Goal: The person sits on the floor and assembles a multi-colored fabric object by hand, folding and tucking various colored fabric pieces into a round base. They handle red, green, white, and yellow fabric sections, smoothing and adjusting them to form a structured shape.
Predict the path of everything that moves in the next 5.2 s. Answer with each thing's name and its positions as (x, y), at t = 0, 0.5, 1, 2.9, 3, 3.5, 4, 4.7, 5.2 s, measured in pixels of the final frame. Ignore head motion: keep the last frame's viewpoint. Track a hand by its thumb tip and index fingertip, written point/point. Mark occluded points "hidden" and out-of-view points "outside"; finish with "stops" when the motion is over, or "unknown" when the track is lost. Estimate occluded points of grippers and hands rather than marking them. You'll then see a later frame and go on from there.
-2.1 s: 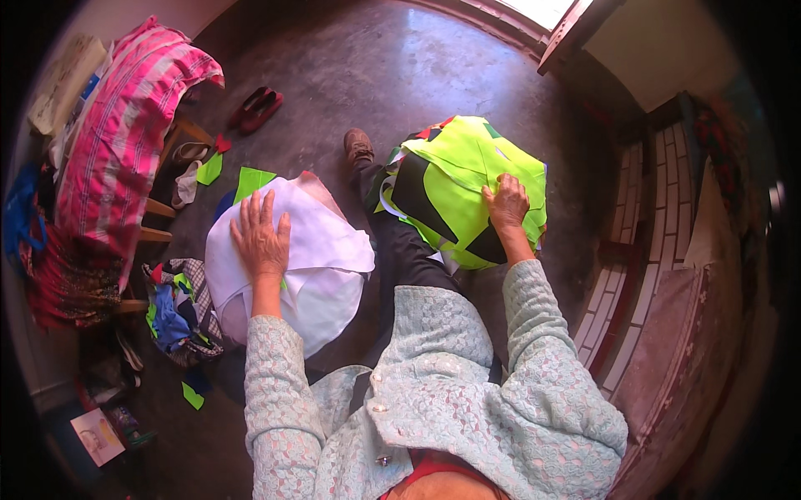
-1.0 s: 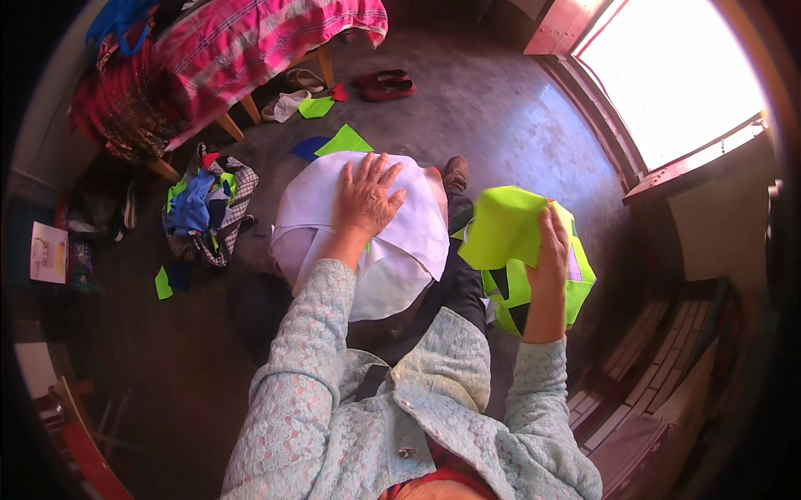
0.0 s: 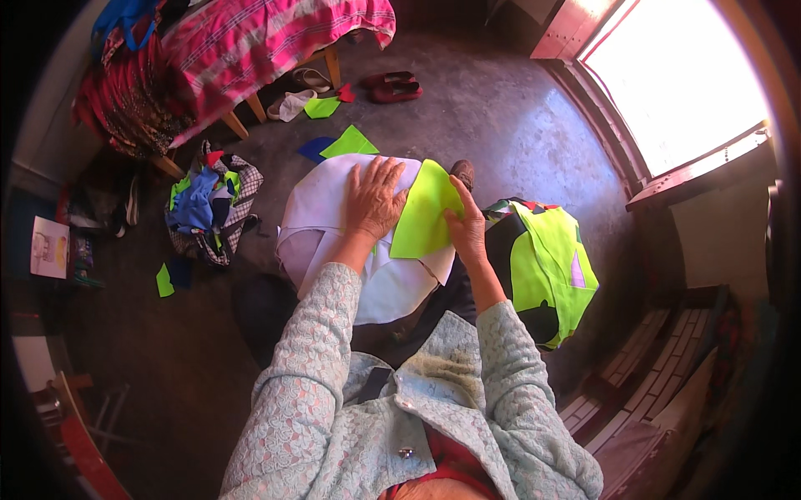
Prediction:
neon yellow tapered fabric piece: hidden hidden hidden (474, 278) (471, 276) (480, 276) (468, 291) (319, 229) (321, 234)
left hand: (403, 190)/(401, 164) (406, 193)/(402, 164) (393, 192)/(393, 164) (393, 190)/(399, 170) (392, 189)/(397, 168) (461, 303)/(483, 285) (462, 309)/(469, 295) (312, 258)/(317, 249) (305, 283)/(311, 273)
right hand: (446, 213)/(450, 177) (457, 206)/(473, 177) (389, 251)/(397, 213) (469, 299)/(475, 291) (460, 300)/(466, 292) (462, 300)/(467, 295) (478, 308)/(485, 301) (463, 310)/(464, 300) (463, 310)/(463, 300)

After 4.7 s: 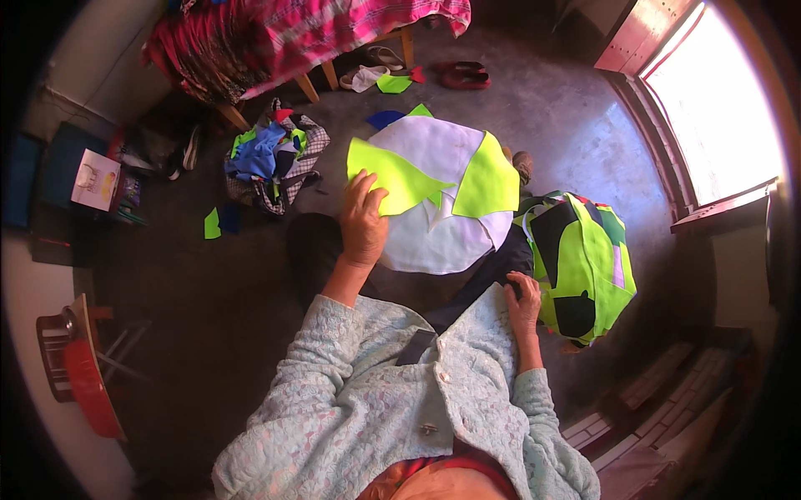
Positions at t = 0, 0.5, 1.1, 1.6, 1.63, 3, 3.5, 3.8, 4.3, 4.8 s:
long neon green fabric strip: (593, 247) (593, 247) (593, 247) (593, 247) (593, 247) (596, 242) (508, 283) (499, 290) (432, 238) (430, 238)
left hand: (380, 203)/(387, 193) (366, 229)/(374, 220) (408, 221)/(411, 201) (444, 211)/(446, 180) (443, 212)/(445, 180) (453, 216)/(453, 182) (479, 299)/(507, 261) (469, 285)/(477, 275) (359, 226)/(373, 212) (344, 239)/(356, 224)
right hand: (508, 288)/(511, 278) (508, 288)/(510, 278) (506, 288)/(508, 277) (532, 286)/(536, 278) (543, 286)/(547, 279) (592, 270)/(601, 269) (512, 297)/(504, 288) (512, 315)/(494, 284) (498, 252)/(492, 231) (508, 238)/(513, 225)

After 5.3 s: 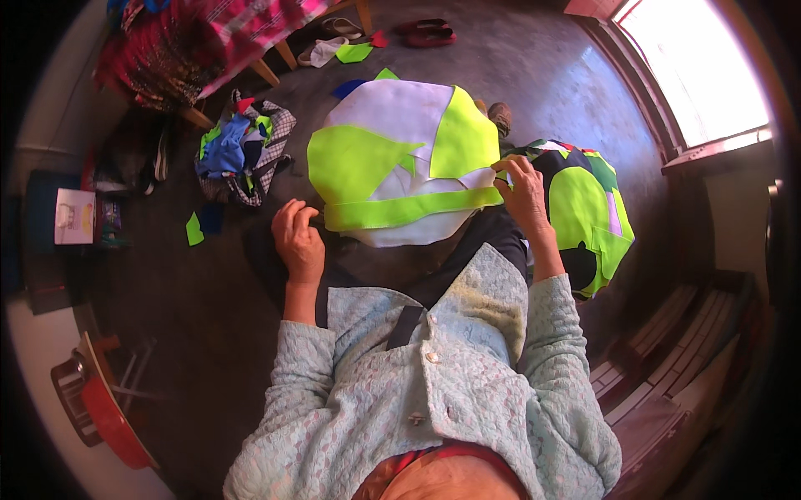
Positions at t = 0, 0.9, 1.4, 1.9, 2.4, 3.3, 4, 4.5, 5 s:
long neon green fabric strip: (413, 209) (441, 204) (441, 204) (441, 204) (441, 204) hidden hidden hidden hidden
neon green oblong fabric piece: hidden (615, 244) (608, 246) (620, 251) (572, 189) (441, 195) (402, 183) (374, 194) (374, 194)
left hand: (305, 224)/(312, 211) (427, 201)/(426, 167) (426, 202)/(425, 168) (432, 202)/(433, 169) (422, 190)/(415, 158) (406, 197)/(403, 152) (351, 207)/(365, 206) (363, 191)/(374, 183) (417, 186)/(415, 152)
right hand: (497, 182)/(496, 170) (501, 220)/(517, 193) (587, 251)/(612, 241) (619, 259)/(621, 250) (605, 203)/(593, 180) (482, 170)/(461, 155) (479, 183)/(467, 178) (510, 216)/(504, 213) (579, 247)/(583, 243)

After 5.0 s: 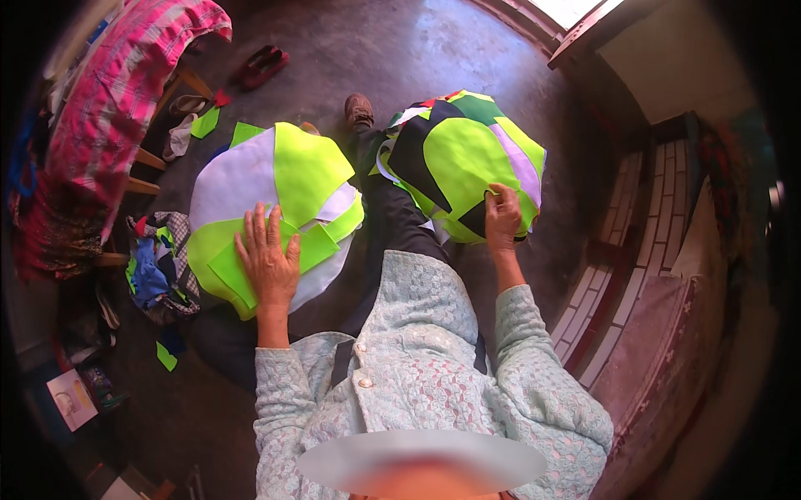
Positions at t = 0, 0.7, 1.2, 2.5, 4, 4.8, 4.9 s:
neon yellow rounded fabric piece: (466, 159) (472, 161) (421, 149) (303, 189) (294, 206) stops
dark navy fabric piece: (411, 160) (411, 160) (411, 160) (411, 160) (411, 160) (450, 169) (451, 165)
right hand: (488, 195)/(490, 189) (483, 191)/(490, 196) (445, 143)/(441, 136) (358, 191)/(353, 173) (373, 215)/(366, 191) (503, 202)/(513, 202) (506, 198)/(515, 199)

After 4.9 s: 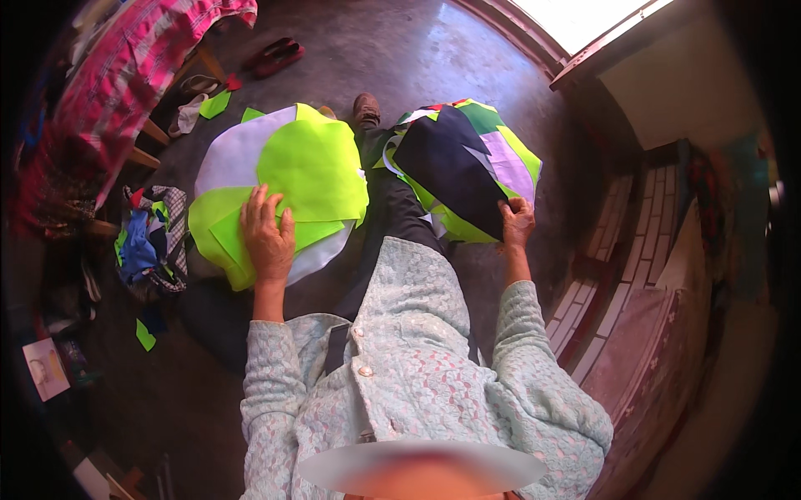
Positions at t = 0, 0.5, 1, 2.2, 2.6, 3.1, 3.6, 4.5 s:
dark navy fabric piece: (451, 169) (484, 191) (352, 240) (257, 151) (268, 147) (242, 163) (255, 149) (255, 149)
left hand: (285, 210)/(278, 198) (329, 224)/(317, 202) (323, 228)/(347, 201) (196, 189)/(196, 184) (219, 201)/(191, 177) (205, 193)/(188, 184) (199, 210)/(183, 198) (257, 199)/(238, 170)
right hand: (501, 203)/(509, 204) (517, 166)/(515, 157) (388, 232)/(359, 178) (316, 100)/(307, 86) (334, 99)/(328, 80) (289, 171)/(276, 137) (283, 174)/(270, 139) (298, 168)/(288, 136)

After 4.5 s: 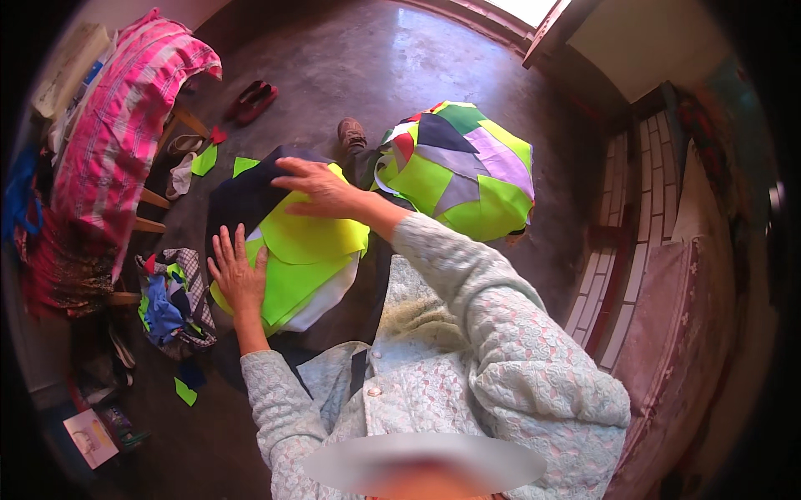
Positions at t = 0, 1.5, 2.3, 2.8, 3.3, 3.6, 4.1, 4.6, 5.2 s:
neon yellow triangular fabric piece: (501, 206) (443, 223) (308, 280) (298, 283) (313, 281) stops
left hand: (263, 248)/(239, 225) (263, 246)/(235, 227) (307, 302)/(302, 293) (292, 313)/(281, 315) (294, 257)/(273, 241) (296, 252)/(270, 233) (302, 255)/(270, 234) (314, 252)/(280, 231) (318, 245)/(282, 225)
right hand: (294, 212)/(278, 183) (442, 191)/(441, 180) (298, 247)/(293, 238) (324, 279)/(294, 253) (323, 304)/(302, 273) (321, 307)/(296, 278) (430, 168)/(424, 148) (448, 146)/(445, 130) (431, 126)/(429, 114)

